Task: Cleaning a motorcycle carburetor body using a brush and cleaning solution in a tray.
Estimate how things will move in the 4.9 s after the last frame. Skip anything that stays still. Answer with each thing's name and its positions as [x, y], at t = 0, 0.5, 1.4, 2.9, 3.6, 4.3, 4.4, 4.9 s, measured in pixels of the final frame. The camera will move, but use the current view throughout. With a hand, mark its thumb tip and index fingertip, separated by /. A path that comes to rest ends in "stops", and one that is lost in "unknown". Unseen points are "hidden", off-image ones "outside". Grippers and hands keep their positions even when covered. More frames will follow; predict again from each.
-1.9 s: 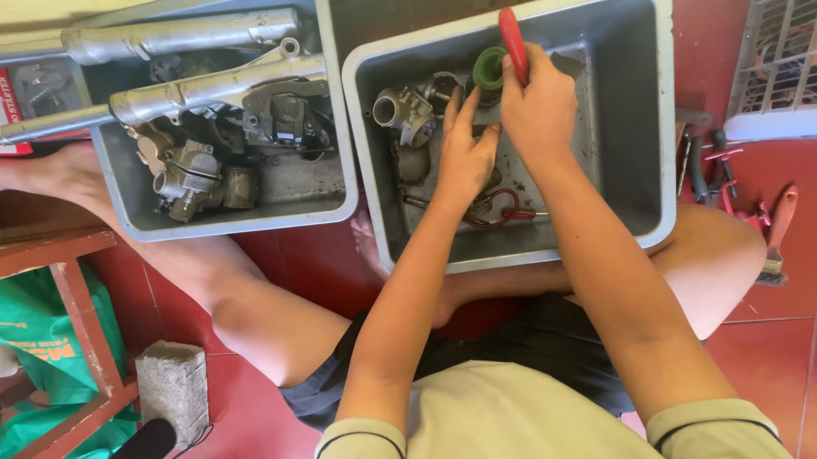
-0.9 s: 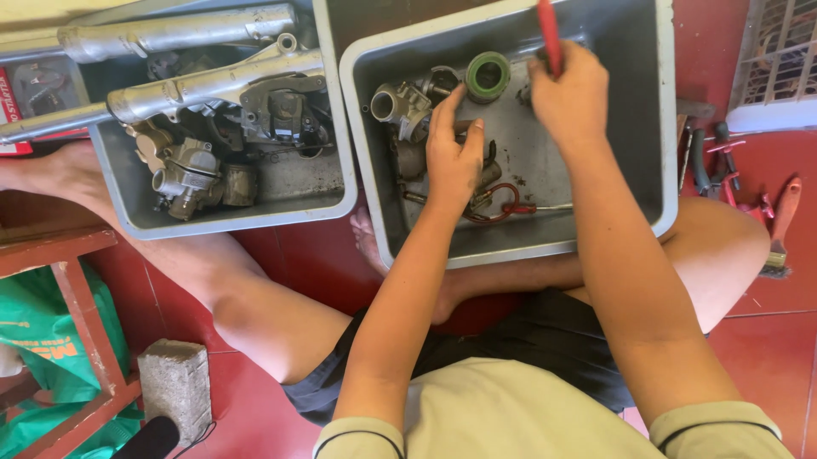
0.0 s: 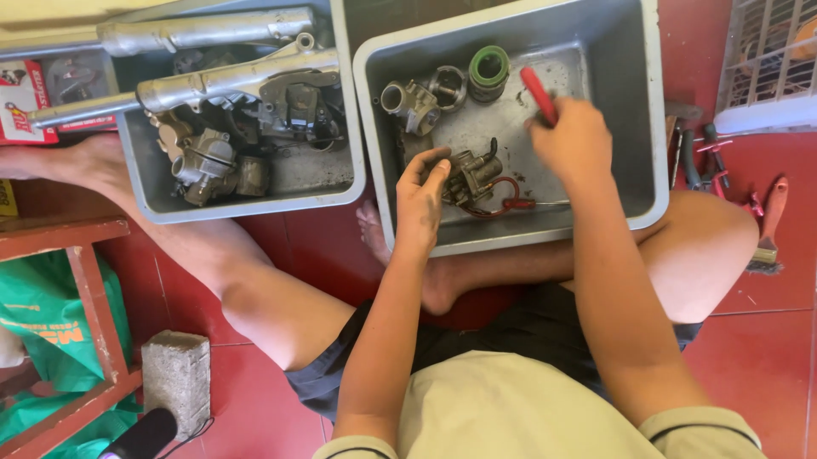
red-handled paintbrush: [543, 102] [455, 199] hidden hidden hidden hidden hidden hidden
round metal cup-shaped housing: [253, 177] [253, 177] [253, 177] [259, 164] [473, 178] [476, 193] [473, 194] [430, 192]
yellow-brown piece of sandpaper: hidden [424, 187] [417, 216] [273, 215] [443, 211] [455, 222] [454, 221] [412, 220]
left hand: [445, 160]/[446, 150] [439, 190]/[427, 165] [400, 210]/[391, 181] [229, 220]/[224, 214] [419, 182]/[425, 174] [440, 204]/[445, 200] [435, 201]/[439, 197] [397, 187]/[401, 177]
right hand: [533, 125]/[547, 123] [446, 226]/[443, 211] [395, 214]/[399, 180] [237, 192]/[251, 156] [475, 192]/[506, 141] [479, 209]/[493, 172] [478, 211]/[492, 180] [485, 196]/[489, 173]

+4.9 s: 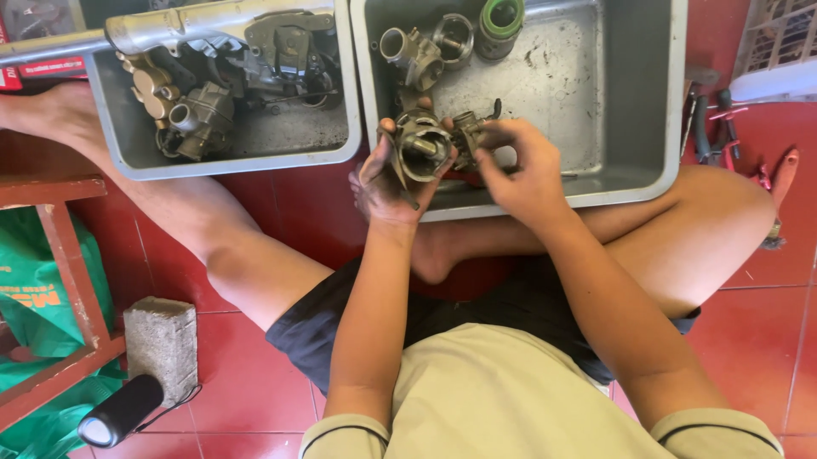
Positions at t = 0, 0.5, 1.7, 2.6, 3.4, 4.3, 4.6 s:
red-handled paintbrush: hidden hidden hidden hidden hidden [518, 127] [602, 86]
carburetor body with red hose: [471, 138] [482, 132] [517, 123] [441, 105] [425, 122] [399, 138] [448, 128]
round metal cup-shaped housing: [423, 147] [437, 140] hidden hidden hidden [462, 140] hidden
yellow-brown piece of sandpaper: [403, 179] [414, 156] [485, 171] hidden [473, 160] stops
left hand: [388, 138]/[392, 127] [393, 140]/[400, 129] [474, 155]/[478, 159] [433, 142]/[398, 97] [372, 130]/[412, 117] [367, 162]/[399, 118] [450, 126]/[427, 133]
right hand: [481, 152]/[487, 126] [467, 148]/[504, 96] [526, 150]/[541, 80] [460, 159]/[482, 88] [426, 169]/[443, 178] [516, 121]/[518, 115] [595, 80]/[666, 50]

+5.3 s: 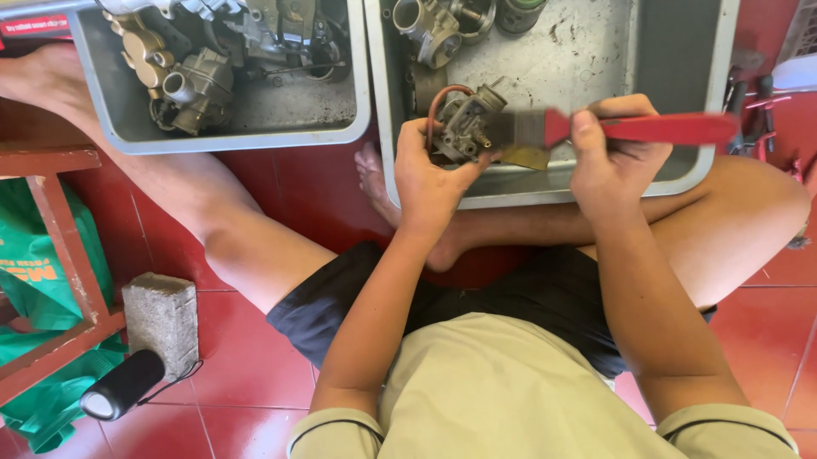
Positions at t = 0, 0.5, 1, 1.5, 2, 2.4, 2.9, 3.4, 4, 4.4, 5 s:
red-handled paintbrush: [606, 129] [614, 131] [589, 132] [588, 148] [598, 144] [542, 113] [498, 212] [483, 228] [558, 149] [568, 148] [565, 145]
carburetor body with red hose: [465, 125] [475, 135] [443, 115] [455, 127] [454, 125] [459, 125] [461, 131] [450, 151] [446, 147] [438, 143] [432, 159]
left hand: [481, 150]/[434, 128] [502, 164]/[451, 139] [454, 121]/[411, 105] [407, 108]/[426, 94] [400, 119]/[419, 114] [404, 108]/[424, 95] [417, 104]/[443, 98] [426, 107]/[439, 99] [417, 112]/[428, 99] [404, 114]/[416, 97] [400, 124]/[430, 105]
right hand: [584, 112]/[593, 121] [589, 113]/[589, 124] [587, 116]/[581, 119] [565, 134]/[564, 140] [578, 129]/[570, 146] [506, 125]/[515, 123] [485, 166]/[490, 173] [456, 208]/[467, 198] [534, 127]/[531, 146] [544, 123]/[536, 143] [543, 120]/[538, 136]

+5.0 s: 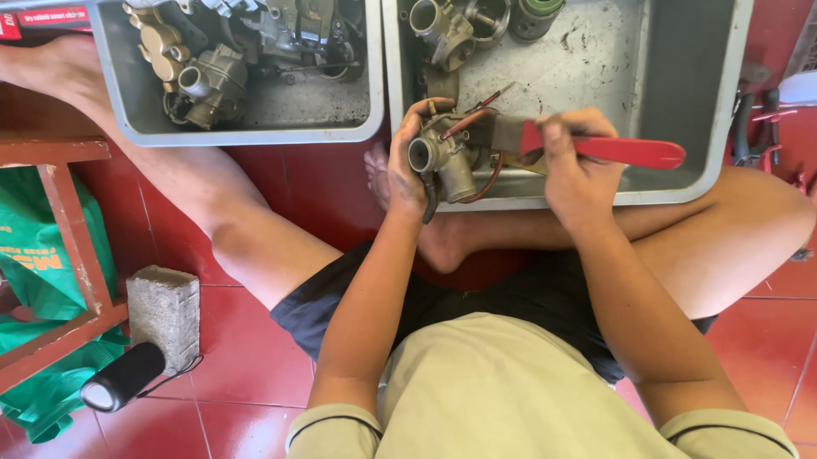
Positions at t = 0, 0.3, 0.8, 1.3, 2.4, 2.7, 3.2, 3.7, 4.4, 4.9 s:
red-handled paintbrush: [577, 144] [561, 163] [570, 168] [573, 170] [562, 188] [561, 173] [536, 184] [542, 191] [541, 178] [565, 167]
carburetor body with red hose: [443, 154] [441, 154] [436, 155] [451, 134] [454, 119] [458, 116] stops
left hand: [412, 119]/[442, 101] [410, 117]/[441, 101] [404, 118]/[434, 107] [410, 106]/[438, 101] [404, 100]/[437, 96] [409, 100]/[437, 95] [408, 93]/[443, 91] [408, 93]/[442, 97] [410, 97]/[446, 97] [407, 102]/[440, 102]
right hand: [556, 118]/[550, 134] [529, 140]/[532, 159] [538, 144]/[537, 161] [547, 140]/[535, 146] [508, 171]/[524, 181] [510, 152]/[523, 171] [489, 167]/[499, 169] [500, 172]/[506, 172] [508, 155]/[522, 171] [537, 140]/[547, 162]

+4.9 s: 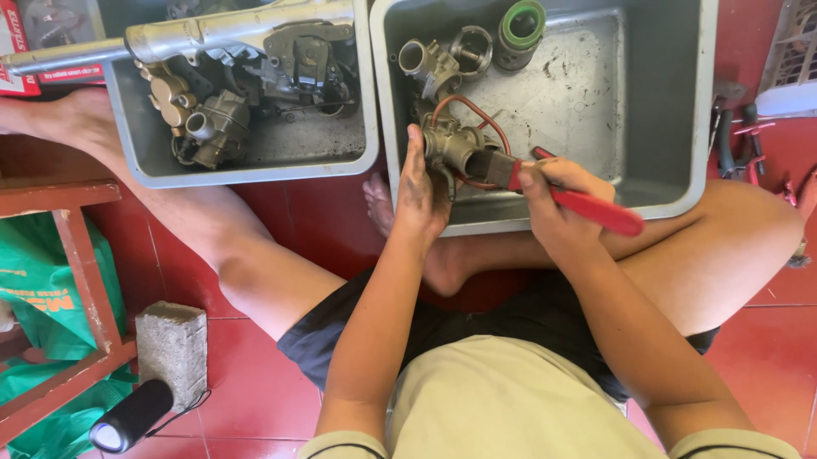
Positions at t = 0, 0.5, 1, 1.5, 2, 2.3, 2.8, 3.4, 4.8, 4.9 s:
red-handled paintbrush: [555, 194] [544, 201] [543, 197] [589, 150] [573, 162] [572, 169] [599, 173] [585, 171] [541, 212] [539, 201]
carburetor body with red hose: [451, 144] [454, 149] [453, 147] [459, 158] [463, 168] [458, 170] [465, 173] [465, 172] [466, 161] [464, 161]
left hand: [403, 137]/[435, 134] [408, 128]/[446, 123] [422, 128]/[445, 120] [435, 142]/[437, 127] [434, 142]/[442, 132] [440, 144]/[441, 127] [445, 140]/[451, 122] [437, 139]/[443, 124] [448, 143]/[439, 125] [451, 140]/[439, 127]
right hand: [527, 169]/[538, 189] [503, 182]/[514, 199] [505, 178]/[515, 189] [608, 126]/[591, 139] [552, 140]/[546, 153] [564, 150]/[556, 158] [577, 150]/[569, 163] [564, 153]/[556, 166] [507, 195]/[513, 203] [508, 194]/[511, 178]

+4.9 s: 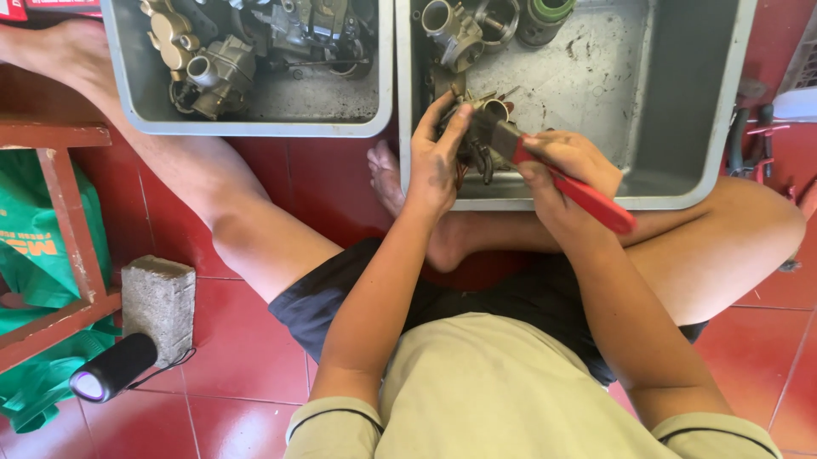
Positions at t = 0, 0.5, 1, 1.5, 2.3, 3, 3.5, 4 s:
red-handled paintbrush: [555, 175] [616, 142] [615, 138] [552, 129] [498, 212] [571, 174] [587, 164] [604, 146]
carburetor body with red hose: [477, 131] [487, 131] [479, 139] [458, 138] [472, 130] [465, 138] [474, 143] [484, 130]
left hand: [467, 107]/[455, 93] [468, 109]/[454, 94] [459, 144]/[460, 94] [416, 124]/[441, 89] [435, 109]/[460, 86] [435, 138]/[450, 92] [448, 154]/[457, 100] [471, 170]/[461, 89]
right hand: [525, 164]/[528, 149] [619, 118]/[600, 123] [632, 108]/[611, 126] [504, 142]/[521, 124] [469, 186]/[479, 174] [552, 148]/[551, 162] [560, 134]/[553, 163] [589, 115]/[596, 137]

